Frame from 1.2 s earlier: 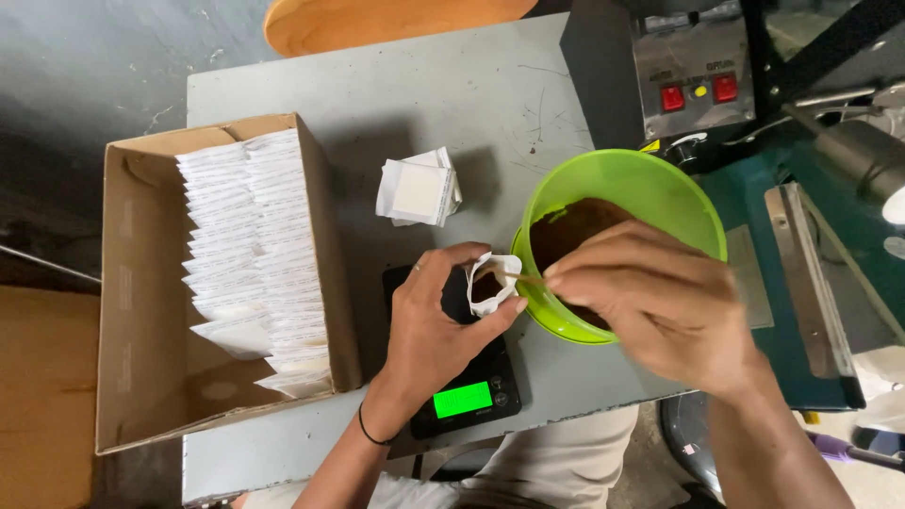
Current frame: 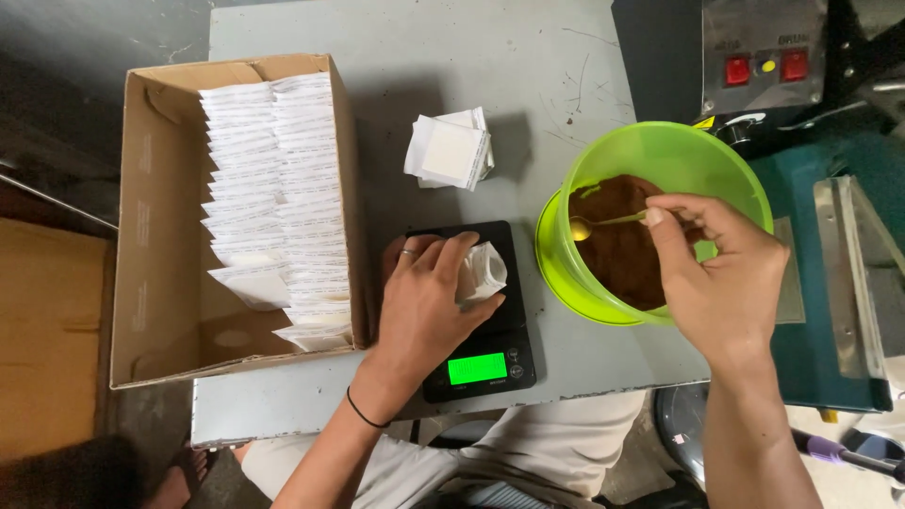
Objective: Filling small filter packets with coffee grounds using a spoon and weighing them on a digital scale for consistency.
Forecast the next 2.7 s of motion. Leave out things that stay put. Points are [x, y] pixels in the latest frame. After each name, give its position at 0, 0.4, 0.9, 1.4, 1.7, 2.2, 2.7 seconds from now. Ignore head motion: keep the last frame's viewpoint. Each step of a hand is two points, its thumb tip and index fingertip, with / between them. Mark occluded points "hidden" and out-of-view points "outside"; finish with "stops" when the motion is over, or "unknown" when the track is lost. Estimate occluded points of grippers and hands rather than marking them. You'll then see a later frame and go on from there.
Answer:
white filter packet: [481, 273] [469, 278] [469, 278] [481, 276] [486, 275] [522, 261] [561, 263]
small gold spoon: [622, 219] [618, 225] [615, 227] [627, 216] [658, 205] [693, 218] [601, 264]
left hand: [497, 299]/[471, 241] [457, 296]/[440, 242] [453, 304]/[429, 246] [477, 315]/[458, 231] [463, 304]/[467, 238] [520, 288]/[521, 235] [563, 279]/[546, 233]
right hand: [658, 212]/[654, 205] [651, 216]/[645, 206] [651, 216]/[648, 208] [667, 210]/[662, 203] [690, 208]/[688, 199] [758, 224]/[760, 209] [623, 267]/[609, 262]

